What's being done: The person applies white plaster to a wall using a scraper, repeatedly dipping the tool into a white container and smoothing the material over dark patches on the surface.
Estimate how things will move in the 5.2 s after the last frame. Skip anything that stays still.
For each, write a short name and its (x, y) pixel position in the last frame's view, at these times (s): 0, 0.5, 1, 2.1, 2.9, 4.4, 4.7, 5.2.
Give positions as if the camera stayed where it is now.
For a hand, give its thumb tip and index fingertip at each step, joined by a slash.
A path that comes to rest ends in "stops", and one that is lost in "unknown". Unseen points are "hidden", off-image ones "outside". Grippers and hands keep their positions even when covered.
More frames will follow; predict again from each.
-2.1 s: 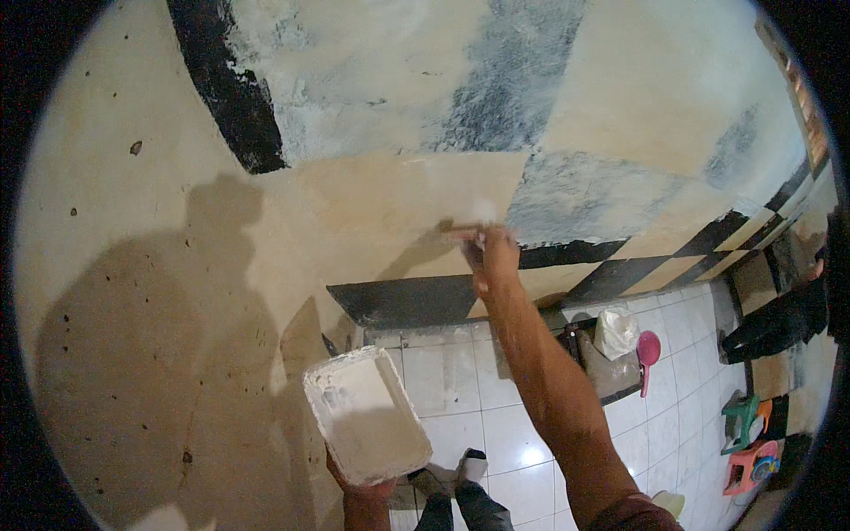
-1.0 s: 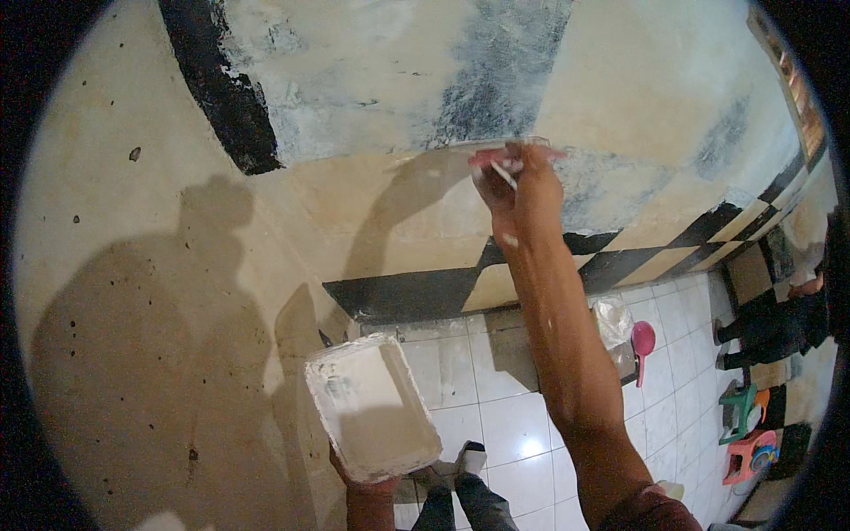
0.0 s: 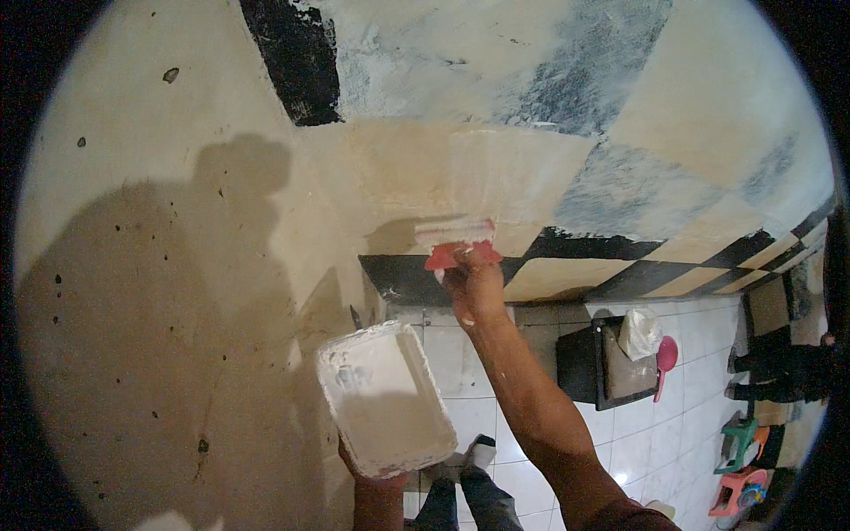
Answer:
red plastic scraper: (458, 242) (447, 185) (429, 116) (549, 312) (505, 357) (516, 337) (530, 341) (513, 343)
white rectangular plaster container: (386, 401) (387, 401) (381, 403) (432, 374) (493, 352) (503, 336) (497, 336) (510, 341)
left hand: (345, 426)/(371, 397) (344, 427)/(371, 396) (342, 429)/(368, 398) (378, 389)/(407, 355) (469, 366)/(471, 330) (449, 346)/(480, 324) (438, 347)/(471, 325) (458, 343)/(494, 321)
right hand: (465, 242)/(456, 237) (445, 194)/(432, 191) (439, 124)/(434, 121) (563, 339)/(562, 305) (529, 362)/(525, 355) (535, 340)/(528, 344) (553, 344)/(545, 346) (533, 342)/(532, 344)

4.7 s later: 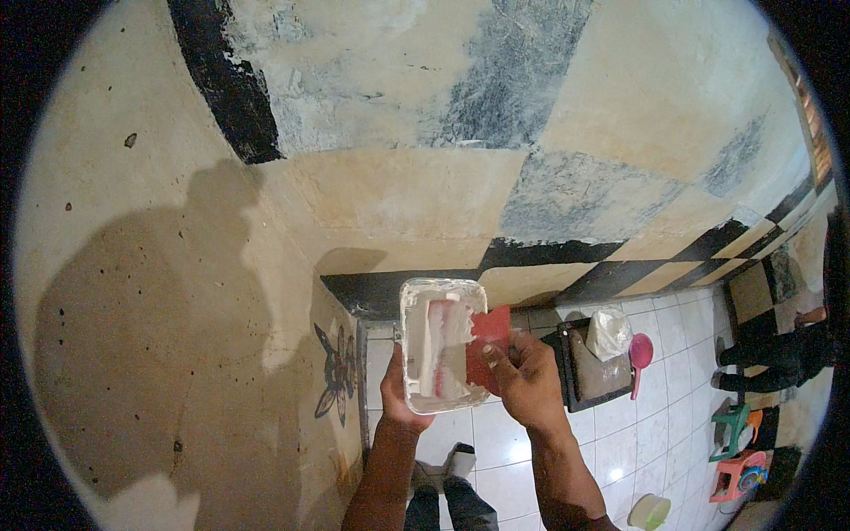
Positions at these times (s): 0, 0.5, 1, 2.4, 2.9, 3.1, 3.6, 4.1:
red plastic scraper: (466, 348) (452, 350) (461, 335) (350, 171) (362, 266) (351, 242) (334, 164) (386, 234)
white rectangular plaster container: (444, 345) (454, 349) (439, 345) (328, 402) (328, 409) (328, 408) (326, 407) (338, 412)
left hand: (389, 357)/(418, 336) (404, 352)/(438, 331) (390, 351)/(419, 332) (291, 433)/(305, 400) (294, 438)/(306, 406) (293, 436)/(307, 403) (292, 434)/(306, 398) (303, 438)/(317, 407)
right hand: (487, 350)/(482, 352) (470, 349)/(473, 351) (489, 335)/(484, 336) (362, 183)/(352, 184) (363, 273)/(357, 273) (348, 242)/(342, 241) (345, 171)/(338, 172) (395, 229)/(384, 234)

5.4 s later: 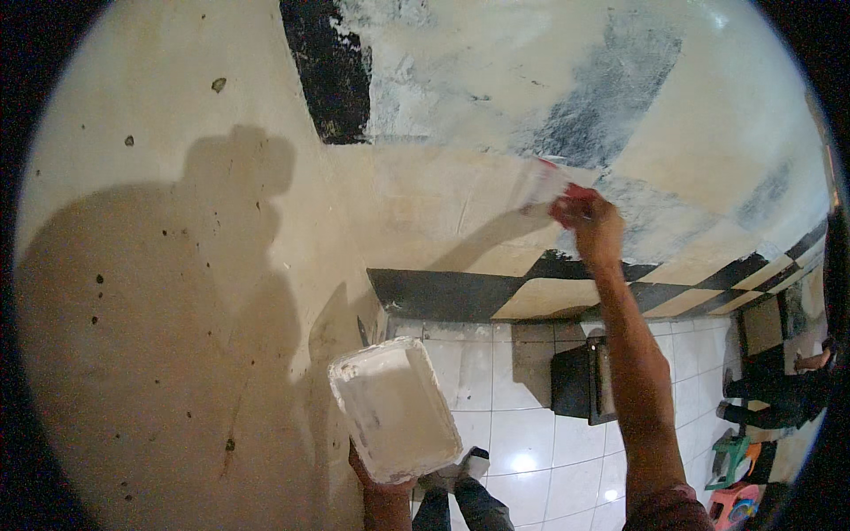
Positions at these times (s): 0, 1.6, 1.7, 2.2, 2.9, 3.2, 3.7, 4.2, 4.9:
red plastic scraper: (555, 194) (578, 160) (584, 158) (547, 205) (570, 137) (667, 27) (563, 184) (601, 168) (557, 201)
white rectangular plaster container: hidden (416, 410) (416, 410) (416, 410) (423, 407) (440, 405) (425, 409) (422, 410) (434, 414)
right hand: (556, 204)/(560, 193) (581, 162)/(578, 165) (588, 155)/(585, 157) (560, 202)/(554, 202) (578, 126)/(575, 130) (702, 46)/(683, 45) (571, 176)/(566, 179) (596, 218)/(599, 210) (551, 239)/(547, 234)

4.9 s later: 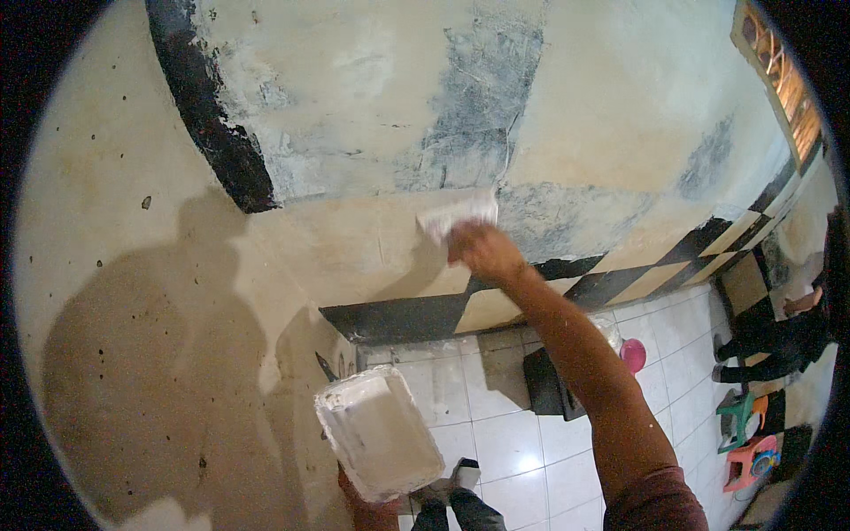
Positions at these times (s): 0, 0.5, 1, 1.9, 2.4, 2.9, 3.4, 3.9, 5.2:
red plastic scraper: (458, 222) (439, 261) (521, 158) (390, 196) (392, 259) (438, 212) (313, 271) (462, 267) (468, 260)
white rectangular plaster container: (379, 434) (377, 442) (357, 446) (347, 452) (340, 456) (356, 451) (349, 457) (359, 460) (353, 463)
left hand: (335, 458)/(353, 428) (335, 464)/(351, 435) (321, 476)/(335, 444) (309, 472)/(329, 445) (307, 479)/(320, 451) (315, 477)/(332, 448) (326, 481)/(329, 454) (337, 483)/(342, 460) (324, 489)/(331, 463)
right hand: (458, 259)/(454, 254) (430, 291)/(429, 286) (499, 178)/(508, 164) (365, 224)/(363, 215) (402, 281)/(403, 279) (451, 230)/(453, 222) (330, 279)/(335, 271) (479, 279)/(474, 277) (477, 269)/(477, 261)

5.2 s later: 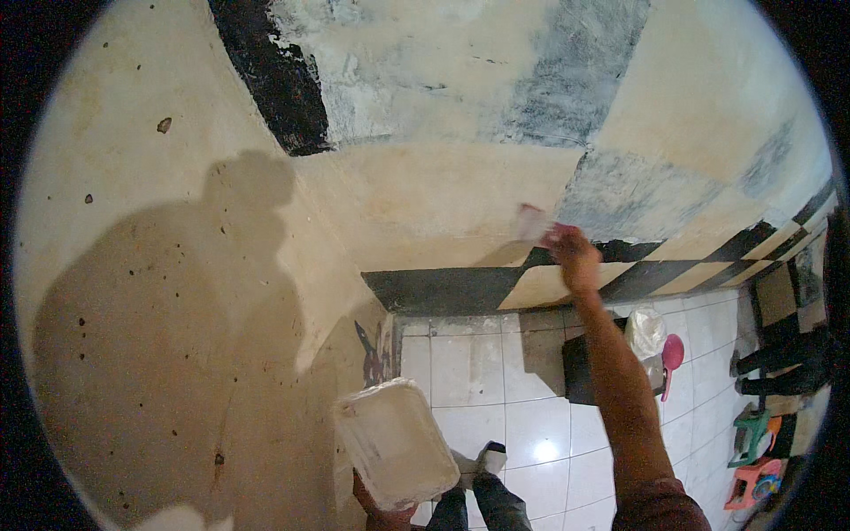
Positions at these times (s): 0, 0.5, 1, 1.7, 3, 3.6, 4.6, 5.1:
red plastic scraper: (545, 230) (373, 194) (544, 188) (673, 184) (518, 272) (603, 153) (513, 285) (509, 384)
left hand: (359, 472)/(370, 443) (346, 460)/(369, 428) (349, 465)/(368, 436) (357, 461)/(377, 430) (359, 463)/(378, 432) (357, 465)/(382, 435) (360, 471)/(380, 443) (378, 472)/(380, 444)
right hand: (554, 242)/(555, 232) (404, 213)/(397, 194) (556, 214)/(557, 193) (688, 203)/(683, 194) (523, 279)/(513, 279) (624, 155)/(610, 151) (506, 312)/(508, 297) (517, 405)/(524, 393)

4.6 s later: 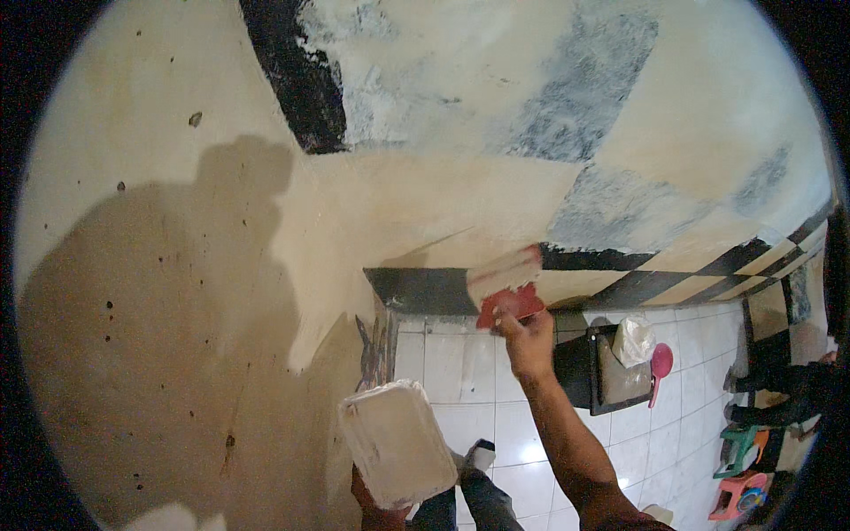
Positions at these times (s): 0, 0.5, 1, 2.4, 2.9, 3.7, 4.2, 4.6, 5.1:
red plastic scraper: (507, 287) (500, 382) (511, 339) (596, 163) (541, 217) (550, 212) (618, 81) (553, 253) (529, 169)
white rectangular plaster container: (397, 445) (393, 439) (399, 436) (413, 437) (418, 440) (423, 442) (434, 438) (420, 451) (420, 444)
left hand: (354, 461)/(374, 434) (372, 461)/(374, 435) (381, 459)/(377, 434) (372, 451)/(390, 423) (374, 450)/(393, 422) (381, 452)/(398, 423) (390, 459)/(409, 427) (371, 473)/(390, 444) (382, 462)/(392, 429)
right hand: (500, 312)/(502, 298) (507, 401)/(514, 390) (514, 362)/(517, 355) (598, 198)/(602, 180) (539, 259)/(531, 231) (551, 257)/(541, 233) (607, 125)/(608, 98) (538, 273)/(543, 260) (542, 161)/(535, 160)

